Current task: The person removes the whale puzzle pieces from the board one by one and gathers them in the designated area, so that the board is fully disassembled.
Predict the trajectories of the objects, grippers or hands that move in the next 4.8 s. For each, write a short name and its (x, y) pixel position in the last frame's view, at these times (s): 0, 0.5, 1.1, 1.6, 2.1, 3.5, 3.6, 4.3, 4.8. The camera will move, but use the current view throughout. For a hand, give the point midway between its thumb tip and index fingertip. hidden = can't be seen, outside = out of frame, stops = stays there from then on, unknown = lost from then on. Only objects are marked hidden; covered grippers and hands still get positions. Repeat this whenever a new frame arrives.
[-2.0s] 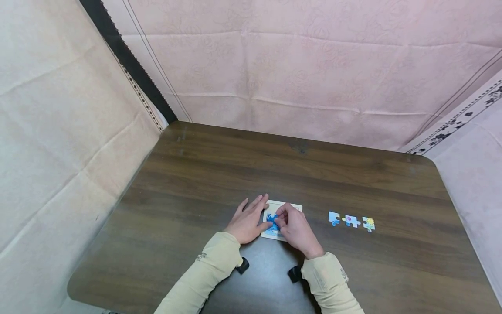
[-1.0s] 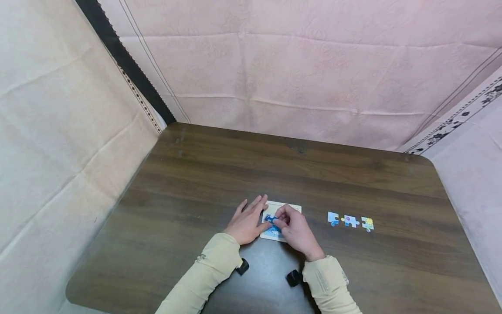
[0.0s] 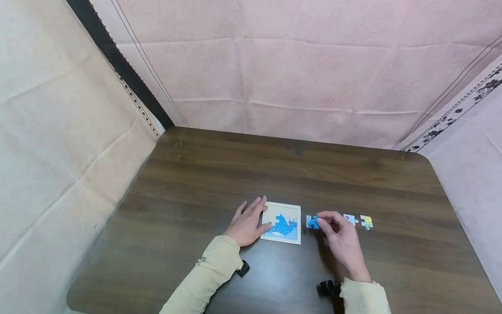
blue whale-head edge puzzle piece: (312, 222) (339, 233) (332, 232) stops
right hand: (315, 218) (343, 228) (337, 232) stops

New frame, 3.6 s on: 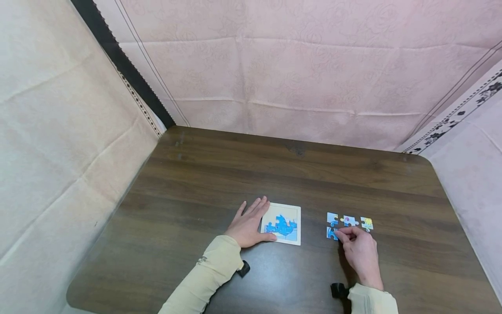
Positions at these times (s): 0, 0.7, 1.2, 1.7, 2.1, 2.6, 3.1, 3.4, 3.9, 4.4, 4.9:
right hand: (336, 232) (336, 232) (337, 233) (337, 232) (329, 224) (285, 221) (281, 221) stops

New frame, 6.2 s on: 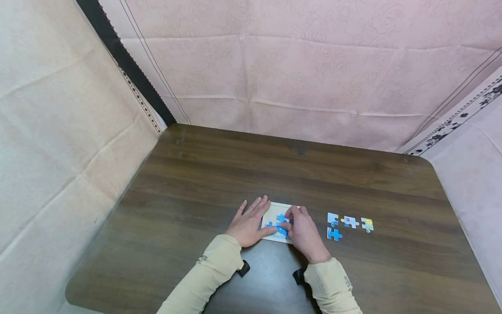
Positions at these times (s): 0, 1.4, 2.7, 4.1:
blue whale-body puzzle piece: (282, 221) (281, 221) (353, 236) (350, 236)
right hand: (282, 222) (279, 221) (353, 232) (353, 235)

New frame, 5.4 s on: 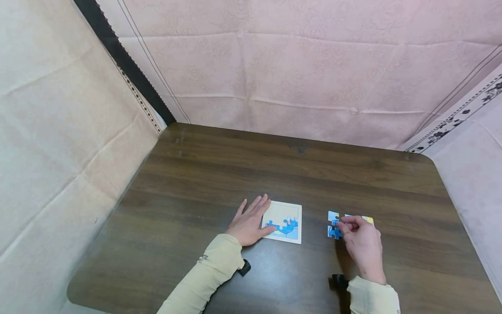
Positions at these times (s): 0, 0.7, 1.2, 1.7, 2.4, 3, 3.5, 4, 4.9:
right hand: (337, 223) (293, 221) (292, 224) (293, 225) (294, 225) (294, 225) (294, 225) (294, 226) (293, 231)

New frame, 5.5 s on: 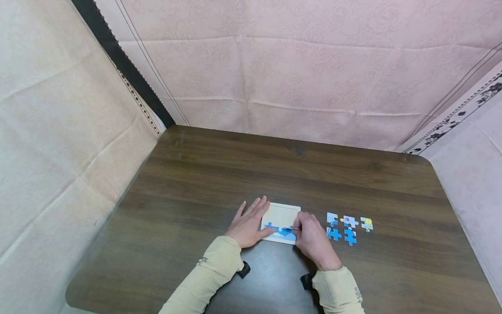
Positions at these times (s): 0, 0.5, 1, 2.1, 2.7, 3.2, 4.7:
pale blue whale-tail puzzle piece: (293, 228) (292, 225) (302, 221) (370, 239) stops
right hand: (292, 233) (290, 228) (302, 222) (374, 236) (373, 237) (373, 238) (374, 233)

